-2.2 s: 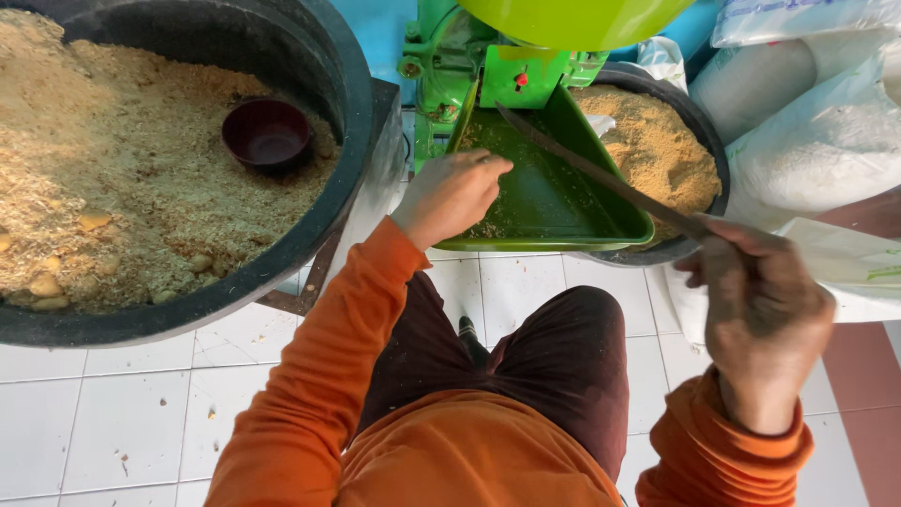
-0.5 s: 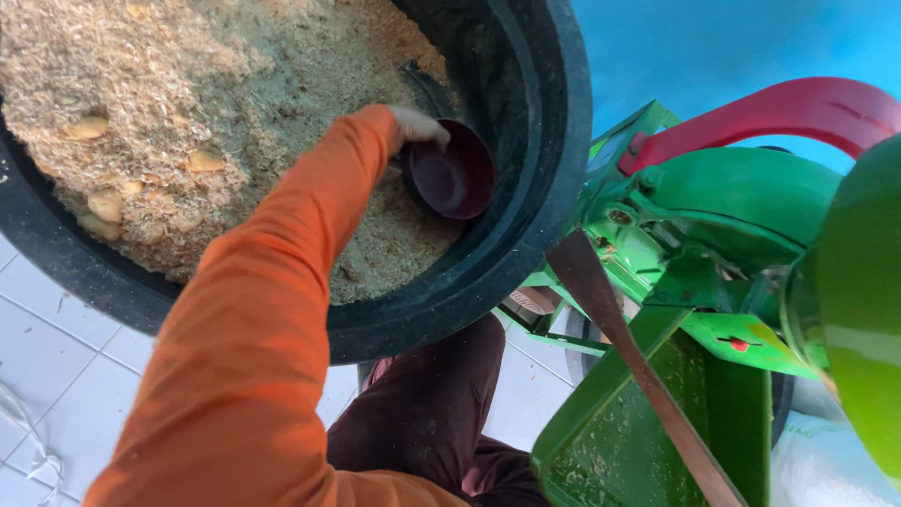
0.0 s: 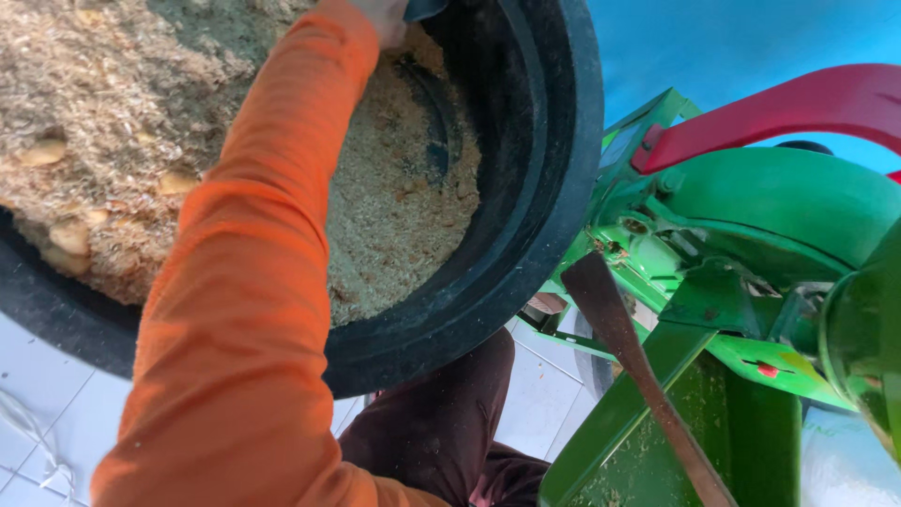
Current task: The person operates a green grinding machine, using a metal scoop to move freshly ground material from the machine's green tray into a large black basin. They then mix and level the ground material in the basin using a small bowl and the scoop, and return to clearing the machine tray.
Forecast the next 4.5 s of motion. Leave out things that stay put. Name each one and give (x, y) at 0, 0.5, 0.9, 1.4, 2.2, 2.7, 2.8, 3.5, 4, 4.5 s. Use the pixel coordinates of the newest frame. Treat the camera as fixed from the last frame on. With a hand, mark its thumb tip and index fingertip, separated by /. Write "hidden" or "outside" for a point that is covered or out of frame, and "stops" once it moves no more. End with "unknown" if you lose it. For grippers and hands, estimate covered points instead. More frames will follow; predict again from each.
small black bowl with maroon inside: (424, 7) (395, 86) (434, 142) (429, 118) (436, 123) (452, 140) (451, 138) (442, 128) (419, 121) (409, 144)
long metal scoop: hidden (656, 390) (678, 395) (446, 277) (466, 247) (481, 180) (468, 191) (473, 233) (488, 203) (525, 203)
left hand: (411, 66)/(410, 11) (392, 133)/(413, 61) (426, 187)/(432, 141) (463, 152)/(424, 110) (445, 117)/(429, 107) (455, 122)/(423, 114) (458, 117)/(430, 118) (460, 119)/(424, 108) (437, 93)/(410, 99) (424, 69)/(405, 85)

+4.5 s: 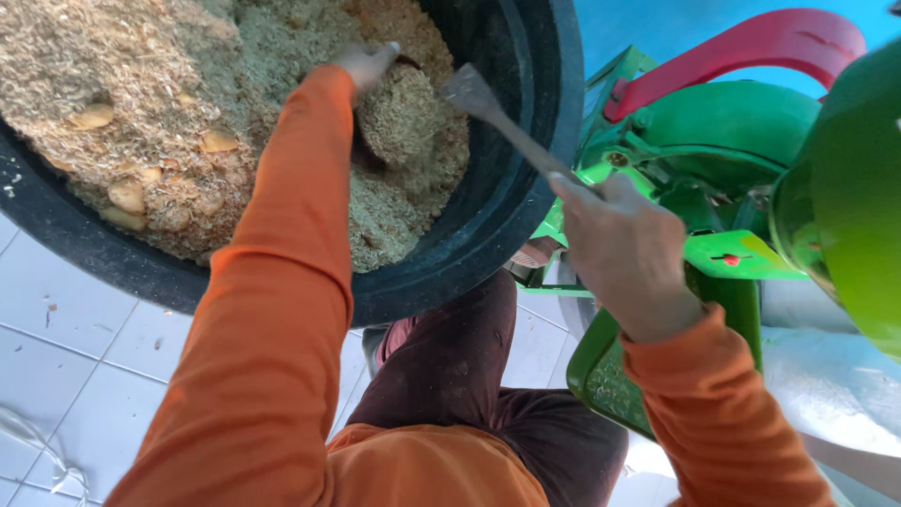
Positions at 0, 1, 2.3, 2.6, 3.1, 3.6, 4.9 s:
small black bowl with maroon inside: (396, 113) (609, 185) (706, 291) (714, 288) (708, 317) (692, 284) (370, 101)
long metal scoop: (524, 142) (751, 407) (761, 451) (753, 451) (746, 472) (762, 463) (754, 403)
left hand: (406, 38)/(385, 57) (647, 113)/(675, 159) (726, 386)/(806, 335) (733, 388)/(808, 334) (710, 429)/(813, 386) (702, 393)/(770, 324) (599, 280)/(605, 257)
right hand: (570, 208)/(555, 181) (764, 502)/(786, 474) outside/(774, 481) outside/(770, 487) outside/(759, 497) outside/(778, 503) (793, 486)/(786, 457)

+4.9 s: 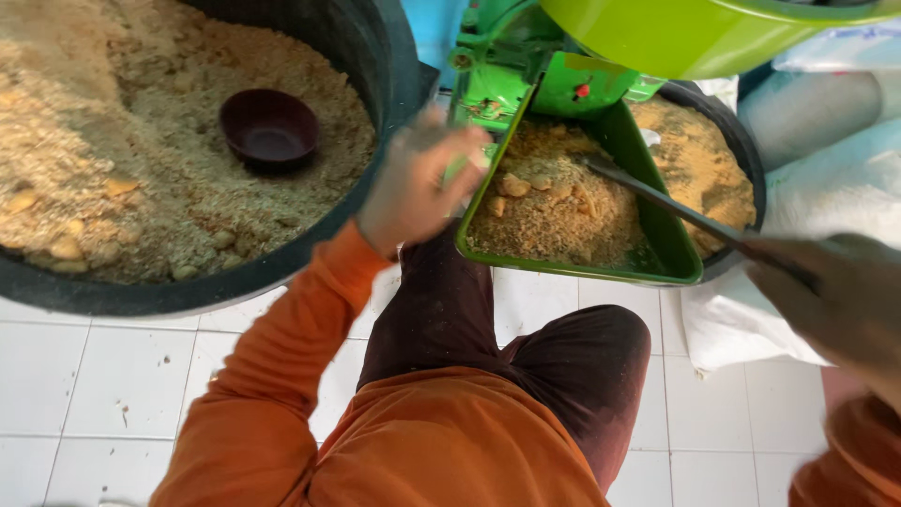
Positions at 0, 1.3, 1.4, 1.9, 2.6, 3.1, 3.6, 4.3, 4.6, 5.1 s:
small black bowl with maroon inside: (269, 130) (269, 130) (269, 130) (269, 130) (269, 130) (269, 130) (269, 130) (269, 130) (269, 130) (299, 153)
long metal scoop: (693, 217) (653, 189) (657, 195) (686, 200) (709, 275) (683, 244) (639, 224) (627, 237) (561, 223) hidden
left hand: (471, 165)/(472, 145) (513, 171)/(535, 174) (510, 154)/(533, 161) (565, 192)/(567, 193) (567, 218)/(568, 187) (559, 242)/(555, 206) (557, 221)/(550, 169) (571, 207)/(562, 166) (329, 197)/(275, 156) (167, 238)/(71, 232)
right hand: (756, 273)/(748, 253) (683, 238)/(684, 218) (690, 251)/(694, 231) (720, 249)/(727, 236) (778, 366)/(788, 340) (727, 310)/(736, 288) (704, 293)/(707, 266) (690, 267)/(717, 226) (403, 151)/(383, 108) (296, 135)/(297, 111)

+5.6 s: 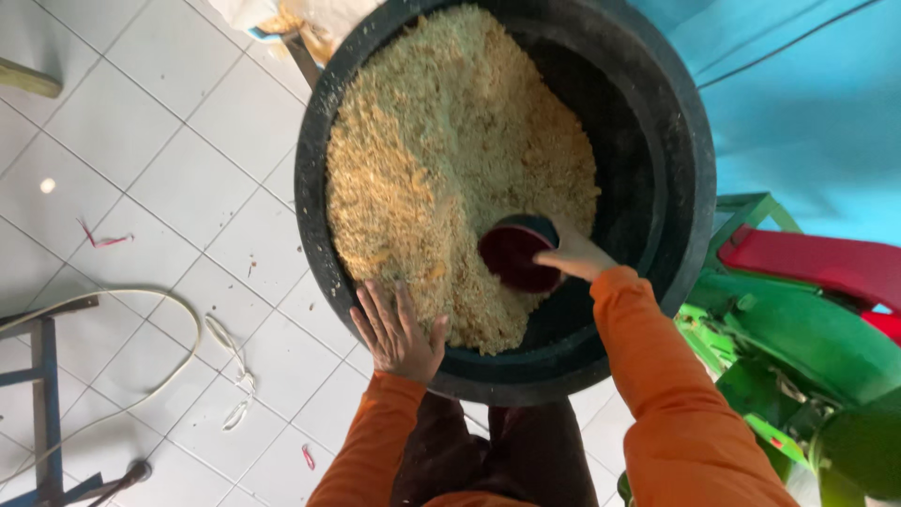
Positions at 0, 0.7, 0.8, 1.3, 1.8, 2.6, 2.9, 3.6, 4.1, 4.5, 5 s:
small black bowl with maroon inside: (522, 253) (500, 205) (514, 220) (497, 149) (517, 105) (480, 113) (519, 194) (485, 164) (560, 140) (493, 185) (499, 88)
left hand: (445, 313)/(396, 283) (440, 320)/(391, 292) (437, 319)/(389, 292) (435, 326)/(391, 300) (435, 327)/(392, 302) (428, 327)/(389, 303) (429, 320)/(392, 295) stops
right hand: (537, 257)/(553, 215) (508, 237)/(507, 180) (516, 247)/(519, 195) (481, 183)/(497, 133) (512, 143)/(527, 88) (487, 145)/(461, 121) (533, 217)/(492, 189) (512, 190)/(472, 154) (552, 129)/(589, 130) (518, 219)/(486, 165) (491, 124)/(503, 65)

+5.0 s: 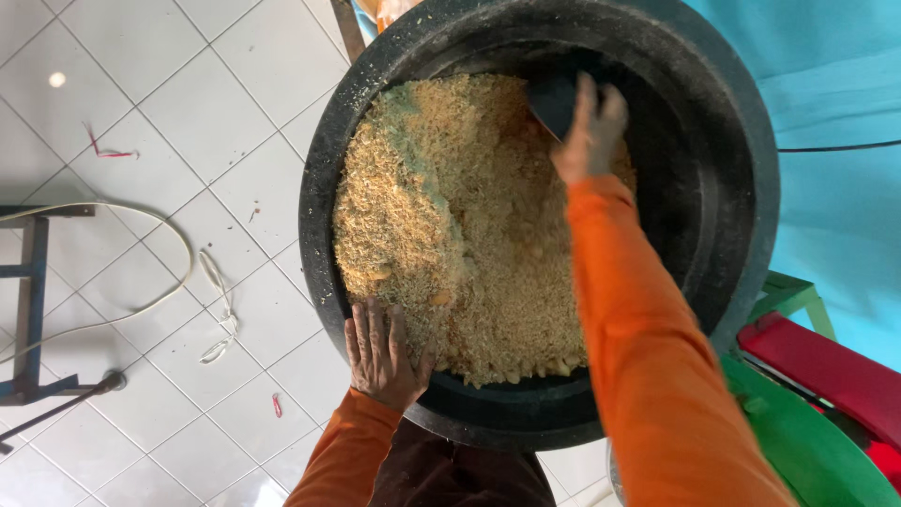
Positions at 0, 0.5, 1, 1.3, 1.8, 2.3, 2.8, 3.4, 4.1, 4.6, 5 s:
small black bowl with maroon inside: (566, 99) (527, 230) (606, 260) (620, 215) (549, 213) (497, 146) (570, 128) (578, 256) (575, 327) (564, 313) (617, 190)
left hand: (429, 341)/(394, 306) (428, 336)/(394, 301) (429, 343)/(396, 308) (428, 342)/(398, 306) (427, 343)/(401, 306) (421, 342)/(395, 305) (417, 341)/(391, 307) (425, 337)/(399, 301) (484, 368)/(490, 343) (491, 320)/(492, 310) (469, 348)/(463, 306)
right hand: (545, 135)/(578, 73) (532, 263)/(502, 220) (576, 283)/(627, 246) (608, 244)/(661, 201) (541, 243)/(576, 187) (519, 198)/(499, 127) (585, 164)/(528, 134) (568, 278)/(609, 238) (554, 346)/(606, 319) (543, 319)/(601, 294) (610, 213)/(630, 160)

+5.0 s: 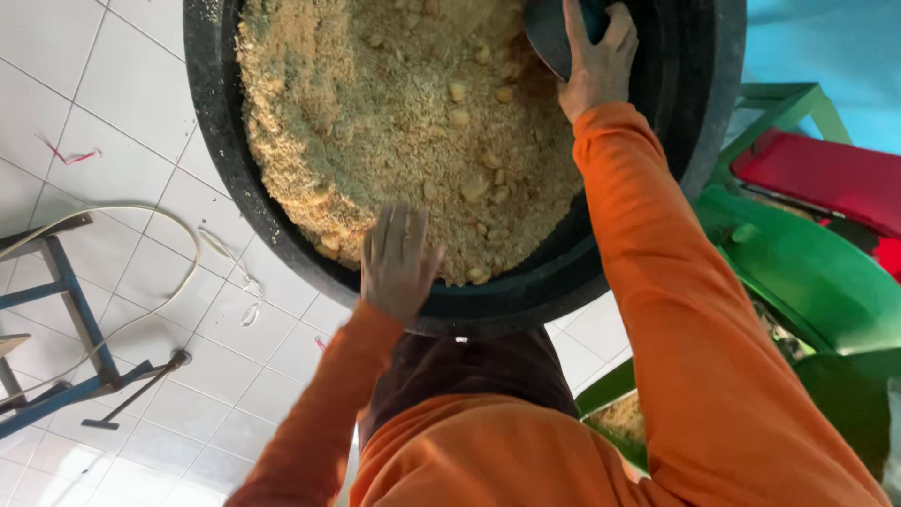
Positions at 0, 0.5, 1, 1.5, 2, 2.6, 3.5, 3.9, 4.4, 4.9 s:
small black bowl with maroon inside: (563, 31) (552, 146) outside (491, 132) outside (575, 153) (535, 119) (531, 67) (560, 145) (559, 137)
left hand: (439, 249)/(420, 209) (443, 291)/(413, 254) (442, 290)/(410, 252) (441, 285)/(414, 247) (437, 292)/(410, 254) (451, 282)/(425, 242) (448, 285)/(423, 246) (451, 285)/(424, 240) (444, 287)/(420, 250) (452, 281)/(424, 234)
right hand: (565, 62)/outside (542, 178)/(573, 123) (525, 38)/outside (507, 164)/(475, 98) (549, 6)/outside (565, 171)/(604, 125) (528, 149)/(556, 88) (515, 101)/(561, 49) (552, 180)/(555, 115) (536, 153)/(578, 98)

